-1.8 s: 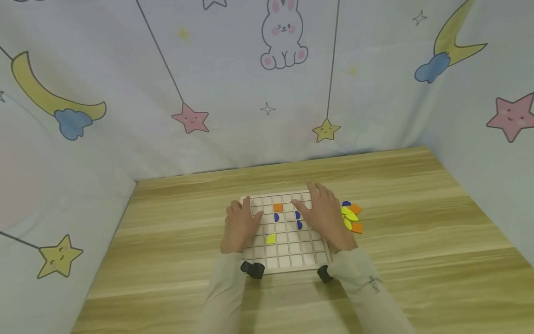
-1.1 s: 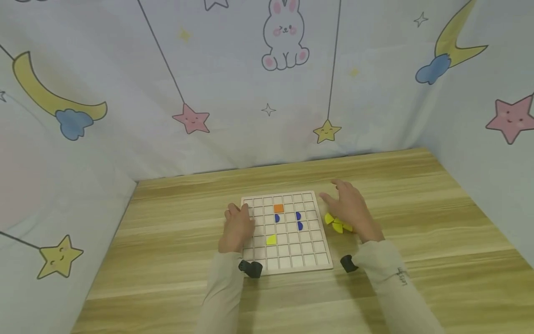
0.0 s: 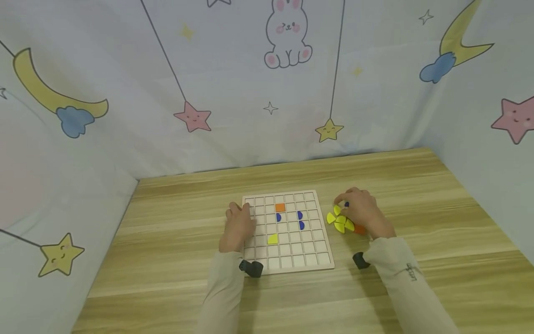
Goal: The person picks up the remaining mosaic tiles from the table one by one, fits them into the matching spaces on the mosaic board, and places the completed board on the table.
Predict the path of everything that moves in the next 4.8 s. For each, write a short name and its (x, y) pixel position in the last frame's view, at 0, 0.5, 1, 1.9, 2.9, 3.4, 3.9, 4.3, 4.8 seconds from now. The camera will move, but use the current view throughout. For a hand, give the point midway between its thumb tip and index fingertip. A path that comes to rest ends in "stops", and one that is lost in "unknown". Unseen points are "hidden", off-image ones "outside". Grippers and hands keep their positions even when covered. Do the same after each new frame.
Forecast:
yellow quarter-circle tile: (337, 210) (334, 209) (332, 208) (317, 208) (299, 221) (289, 231) (284, 235) stops
right hand: (332, 206) (330, 209) (329, 210) (314, 210) (296, 223) (286, 233) (282, 237) stops

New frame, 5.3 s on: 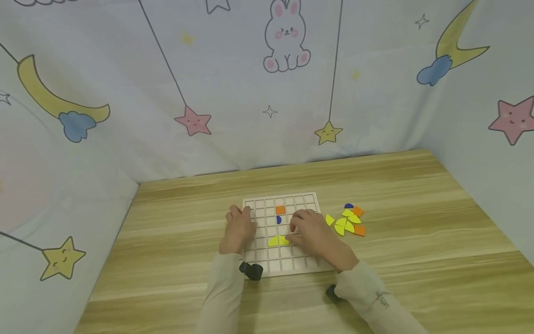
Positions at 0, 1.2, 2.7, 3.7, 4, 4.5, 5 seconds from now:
yellow quarter-circle tile: (330, 220) (330, 220) (330, 219) (316, 219) (311, 221) (303, 224) (296, 228)
right hand: (285, 235) (316, 218) (325, 221) (311, 221) (308, 222) (301, 226) (293, 230)

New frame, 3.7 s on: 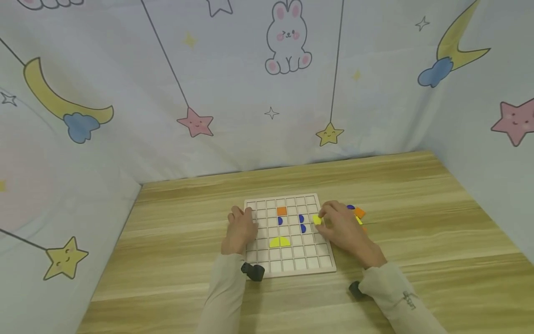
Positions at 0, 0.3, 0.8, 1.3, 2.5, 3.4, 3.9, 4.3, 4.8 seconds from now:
yellow quarter-circle tile: (317, 220) (313, 222) (304, 225) (298, 229) (279, 248) (275, 252) stops
right hand: (313, 222) (309, 223) (302, 227) (295, 231) (276, 248) (272, 252) (272, 251) (274, 249) (277, 246)

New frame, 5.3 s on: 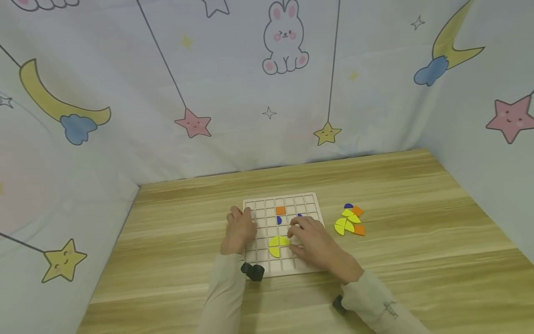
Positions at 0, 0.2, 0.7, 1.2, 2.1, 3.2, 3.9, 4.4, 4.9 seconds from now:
yellow quarter-circle tile: (339, 228) (339, 228) (339, 228) (339, 228) (339, 228) (333, 225) (323, 221) (311, 224) (305, 228)
right hand: (285, 240) (289, 238) (304, 230) (320, 227) (336, 228) (330, 224) (319, 221) (308, 225) (302, 228)

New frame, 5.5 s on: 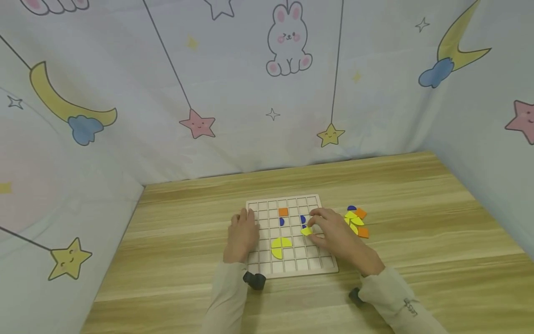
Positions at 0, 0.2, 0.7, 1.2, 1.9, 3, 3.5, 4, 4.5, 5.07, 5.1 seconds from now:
yellow quarter-circle tile: (305, 232) (304, 232) (298, 239) (291, 249) stops

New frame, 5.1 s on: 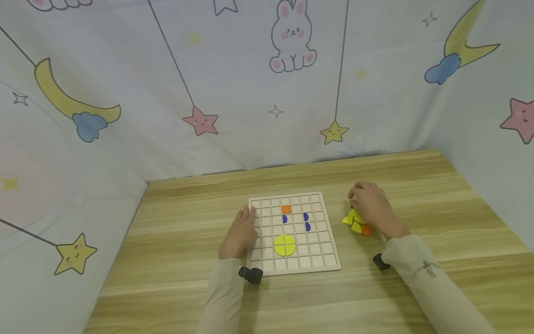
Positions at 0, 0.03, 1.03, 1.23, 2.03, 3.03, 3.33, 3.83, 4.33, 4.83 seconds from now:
blue semicircle tile: hidden hidden (351, 204) (348, 201) (326, 203) (304, 216) (296, 220) (292, 225) stops
right hand: (343, 201) (345, 200) (347, 205) (343, 202) (322, 204) (300, 217) (293, 222) (288, 225) (291, 223) (289, 227)

